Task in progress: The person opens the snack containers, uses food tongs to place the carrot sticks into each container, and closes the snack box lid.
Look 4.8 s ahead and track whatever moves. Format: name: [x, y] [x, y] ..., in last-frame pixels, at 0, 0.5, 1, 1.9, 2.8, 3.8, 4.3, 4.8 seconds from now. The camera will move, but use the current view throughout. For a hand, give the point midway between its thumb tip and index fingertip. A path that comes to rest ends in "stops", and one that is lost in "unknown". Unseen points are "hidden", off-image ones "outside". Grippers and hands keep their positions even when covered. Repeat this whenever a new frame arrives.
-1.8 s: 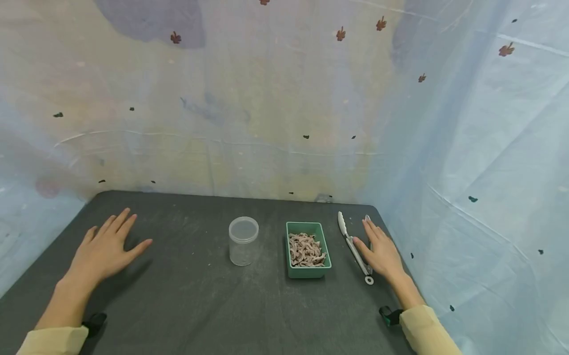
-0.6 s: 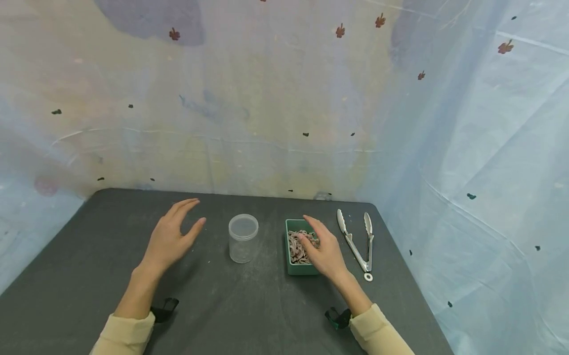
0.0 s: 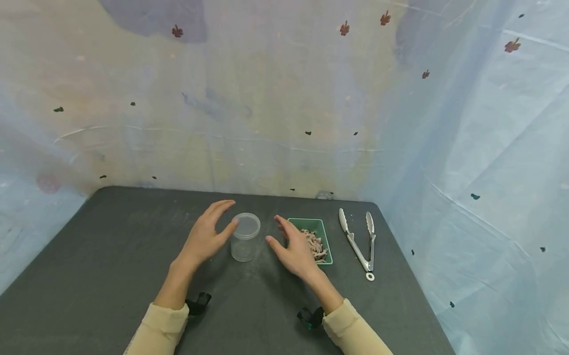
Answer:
left hand: [232, 212] [243, 220] [244, 222] [239, 224] [240, 227] stops
right hand: [267, 227] [252, 232] [246, 233] stops

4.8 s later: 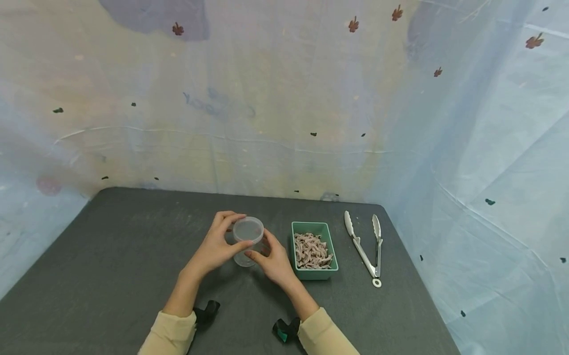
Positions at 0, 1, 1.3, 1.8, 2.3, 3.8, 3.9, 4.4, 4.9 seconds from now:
clear round plastic lid: [248, 229] [248, 229] [248, 229] [248, 228] [248, 228] [248, 229] [248, 229] [248, 224] [235, 217]
left hand: [245, 231] [245, 232] [246, 231] [245, 231] [246, 233] [246, 232] [246, 232] [244, 228] [230, 220]

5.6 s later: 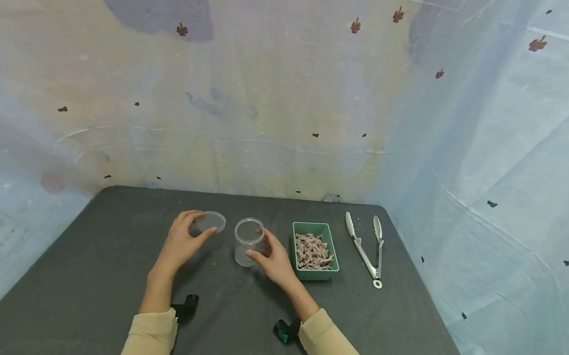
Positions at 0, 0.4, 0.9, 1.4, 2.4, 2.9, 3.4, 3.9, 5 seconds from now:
clear round plastic lid: [210, 222] [207, 238] [206, 246] stops
left hand: [205, 222] [205, 237] [202, 246] [200, 248] [225, 216] [239, 228] [247, 232] stops
right hand: [249, 241] [249, 241] [250, 241] [250, 240] [295, 216] [344, 225] [367, 238] [371, 247] [374, 253]

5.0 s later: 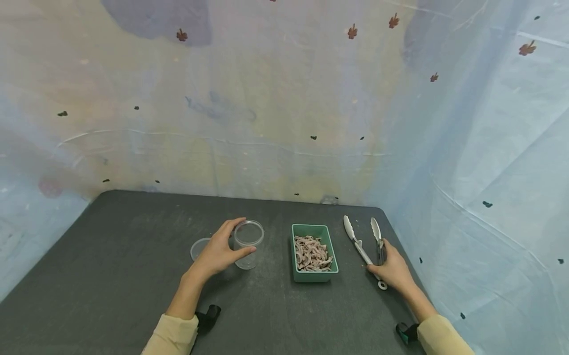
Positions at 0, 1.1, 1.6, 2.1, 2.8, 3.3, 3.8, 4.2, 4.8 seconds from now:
white and metal food tongs: [370, 248] [377, 247] [380, 247] [385, 242] [375, 235] [364, 239] [356, 247] [350, 249] [347, 249]
right hand: [373, 254] [378, 250] [376, 252] [382, 245] [374, 237] [363, 242] [356, 250] [352, 250] [347, 251]

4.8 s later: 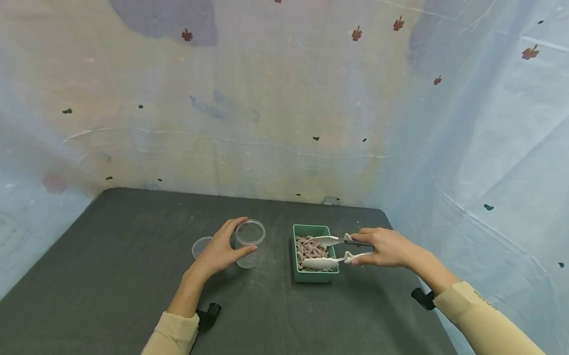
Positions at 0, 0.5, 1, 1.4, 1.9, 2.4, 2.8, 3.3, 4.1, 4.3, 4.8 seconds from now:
white and metal food tongs: [349, 249] [349, 249] [350, 250] [351, 250] [356, 251] [360, 245] [362, 241] [363, 236] [348, 227] [342, 225] [328, 221]
bunch of pale brownish food sticks: hidden [314, 251] [314, 249] [315, 249] [319, 247] [323, 240] [323, 233] [323, 225] [306, 218] [301, 216] [287, 214]
right hand: [348, 252] [349, 252] [350, 253] [352, 253] [356, 252] [361, 249] [365, 245] [366, 239] [349, 232] [344, 229] [331, 224]

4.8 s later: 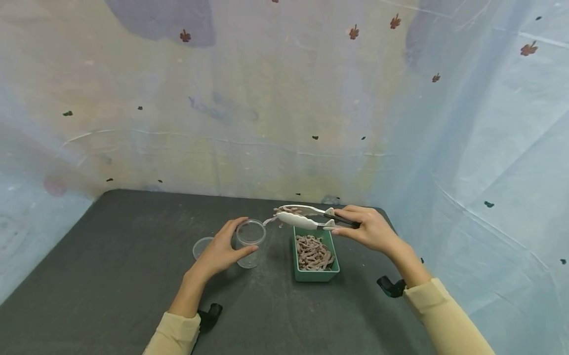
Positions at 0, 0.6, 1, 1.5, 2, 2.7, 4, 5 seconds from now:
white and metal food tongs: [328, 220] [311, 219] [300, 220] [294, 219] [291, 223] [303, 224] [356, 235] [341, 241]
bunch of pale brownish food sticks: [286, 213] [271, 217] [263, 221] [258, 221] [255, 226] [251, 259] stops
right hand: [331, 223] [314, 222] [303, 222] [295, 222] [292, 226] [304, 225] [356, 237] [340, 243]

